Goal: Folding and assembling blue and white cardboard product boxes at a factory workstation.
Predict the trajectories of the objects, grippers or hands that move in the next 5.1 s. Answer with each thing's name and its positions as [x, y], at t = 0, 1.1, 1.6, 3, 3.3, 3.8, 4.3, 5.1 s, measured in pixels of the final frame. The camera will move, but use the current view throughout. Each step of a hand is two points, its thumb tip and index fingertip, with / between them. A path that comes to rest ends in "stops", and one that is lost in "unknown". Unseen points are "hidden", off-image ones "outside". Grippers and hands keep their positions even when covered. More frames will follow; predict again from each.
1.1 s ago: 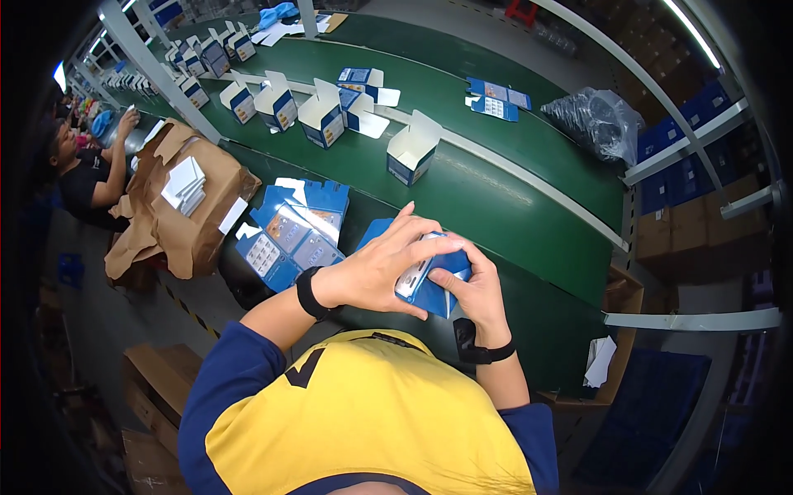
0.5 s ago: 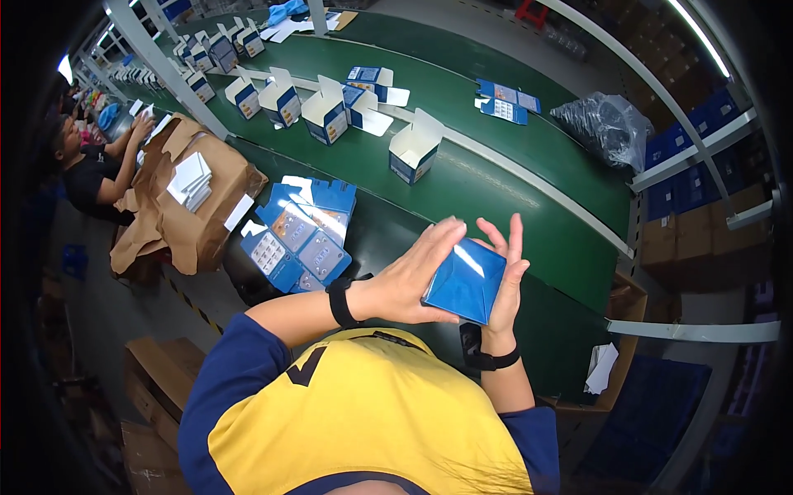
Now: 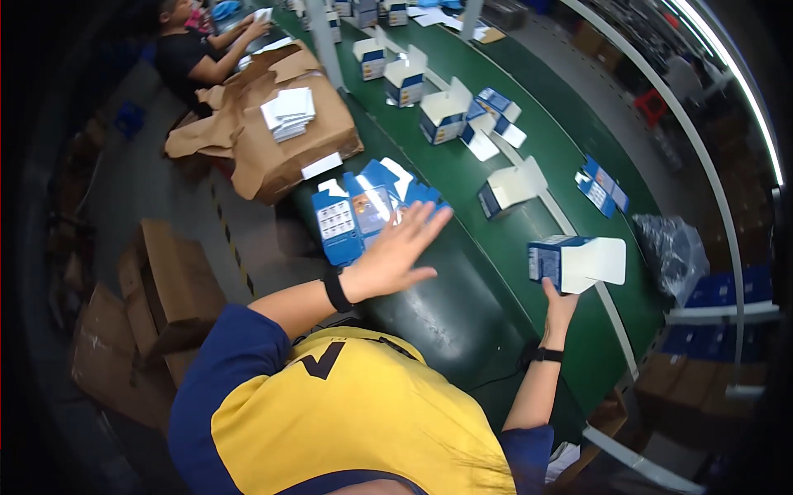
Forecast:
blue and white product box: [567, 264] [535, 229] stops
blue and white product box: [363, 213] [459, 275] [491, 340] [521, 350] [519, 353] [521, 359] [519, 386] [553, 273]
left hand: [426, 271]/[447, 218] [473, 250]/[470, 206] [502, 312]/[526, 280] [476, 366]/[524, 335] [472, 371]/[535, 321] [471, 373]/[538, 316] [461, 380]/[522, 336] [419, 257]/[440, 200]
right hand: [541, 282]/[569, 267] [445, 309]/[459, 290] [476, 358]/[545, 316] [522, 344]/[564, 313] [499, 343]/[540, 321] [497, 334]/[530, 306] [537, 347]/[542, 316] [538, 281]/[567, 268]

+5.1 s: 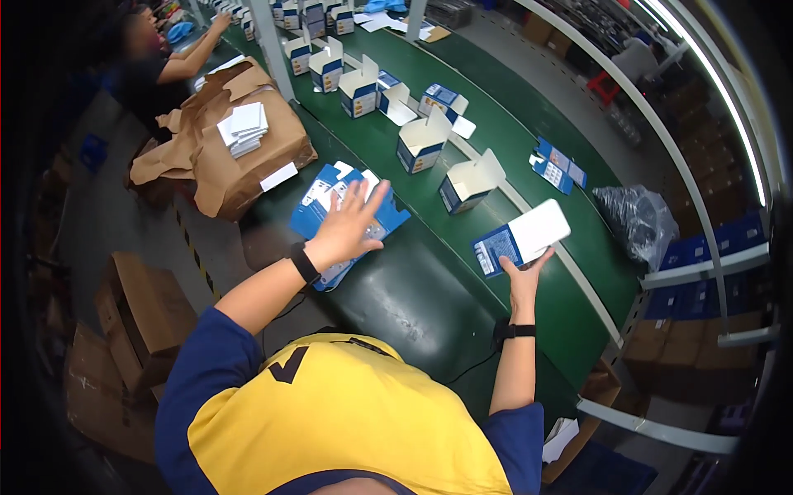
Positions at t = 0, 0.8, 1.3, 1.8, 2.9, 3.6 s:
blue and white product box: [511, 244] [464, 202] stops
blue and white product box: [347, 223] [425, 252] [474, 306] [504, 327] [495, 324] [453, 318]
left hand: [377, 248]/[389, 189] [414, 226]/[414, 206] [479, 294]/[487, 257] [462, 336]/[508, 284] [466, 361]/[492, 327] [438, 364]/[495, 315]
right hand: [500, 258]/[528, 242] [424, 278]/[430, 259] [471, 328]/[490, 298] [485, 353]/[558, 302] [535, 328]/[540, 298] [463, 331]/[490, 286]

